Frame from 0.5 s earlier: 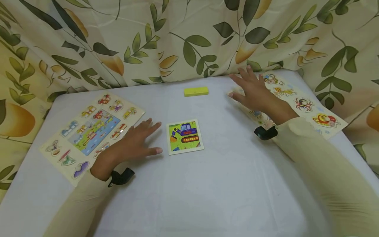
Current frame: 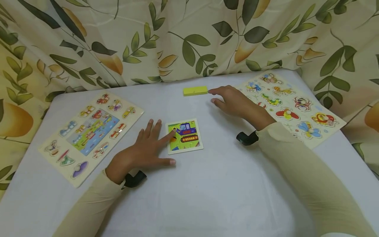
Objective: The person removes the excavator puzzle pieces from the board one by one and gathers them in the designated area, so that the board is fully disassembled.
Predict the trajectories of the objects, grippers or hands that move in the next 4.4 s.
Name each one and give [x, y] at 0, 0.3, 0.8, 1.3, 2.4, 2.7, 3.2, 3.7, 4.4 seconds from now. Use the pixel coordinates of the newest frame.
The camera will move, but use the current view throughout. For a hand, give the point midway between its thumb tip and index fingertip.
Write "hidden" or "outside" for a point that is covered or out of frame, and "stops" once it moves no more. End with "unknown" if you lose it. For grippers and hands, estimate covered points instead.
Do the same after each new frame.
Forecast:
right hand: [218, 97] [204, 106] [188, 116] [179, 122] [177, 123] [176, 125] [176, 126] [175, 130] [175, 125]

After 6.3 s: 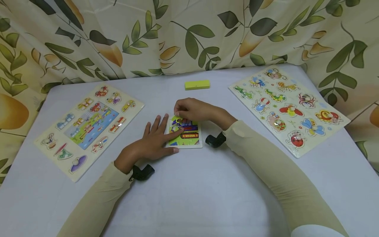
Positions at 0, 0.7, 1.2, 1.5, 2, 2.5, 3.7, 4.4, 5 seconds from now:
green jigsaw corner piece with excavator arm: [177, 121] [192, 117] [204, 117] [204, 118] [204, 118] [206, 121] stops
right hand: [183, 115] [198, 111] [209, 112] [209, 114] [208, 115] [210, 115] [190, 117] [183, 122] [183, 123]

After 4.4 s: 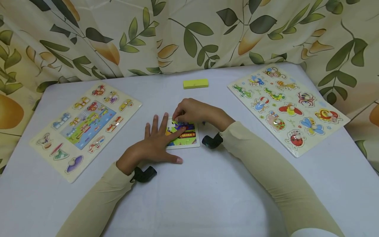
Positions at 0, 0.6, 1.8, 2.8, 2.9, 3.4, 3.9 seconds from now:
jigsaw edge piece with blue cab window: [179, 124] [179, 124] [180, 123] [180, 119] [181, 118] [186, 115] [196, 113]
right hand: [181, 121] [181, 123] [182, 120] [183, 114] [184, 114] [190, 111] [201, 109]

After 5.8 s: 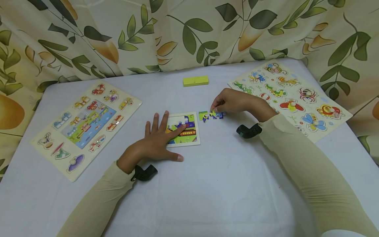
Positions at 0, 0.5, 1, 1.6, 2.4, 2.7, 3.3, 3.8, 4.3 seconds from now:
right hand: [221, 111] [221, 111] [221, 111] [221, 111] [216, 102] [209, 103] [201, 108] [196, 115] [194, 119]

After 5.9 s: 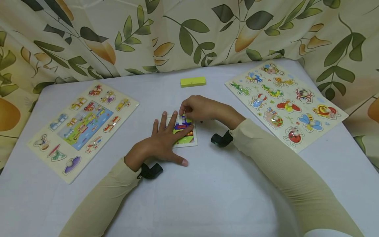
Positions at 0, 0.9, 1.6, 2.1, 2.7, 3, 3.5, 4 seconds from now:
green and purple jigsaw corner piece: [187, 120] [188, 118] [196, 116] [203, 114] [212, 115] [217, 114] [224, 113] [228, 114]
right hand: [190, 116] [191, 114] [198, 112] [207, 110] [216, 111] [220, 109] [227, 109] [231, 109]

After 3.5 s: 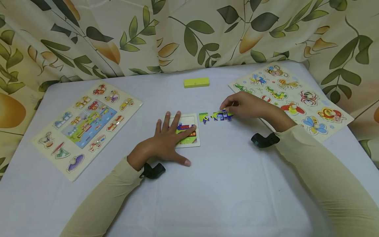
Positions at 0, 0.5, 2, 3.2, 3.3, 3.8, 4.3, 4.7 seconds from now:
right hand: [231, 110] [235, 111] [236, 112] [226, 105] [224, 104] [208, 103] [195, 111] [188, 117]

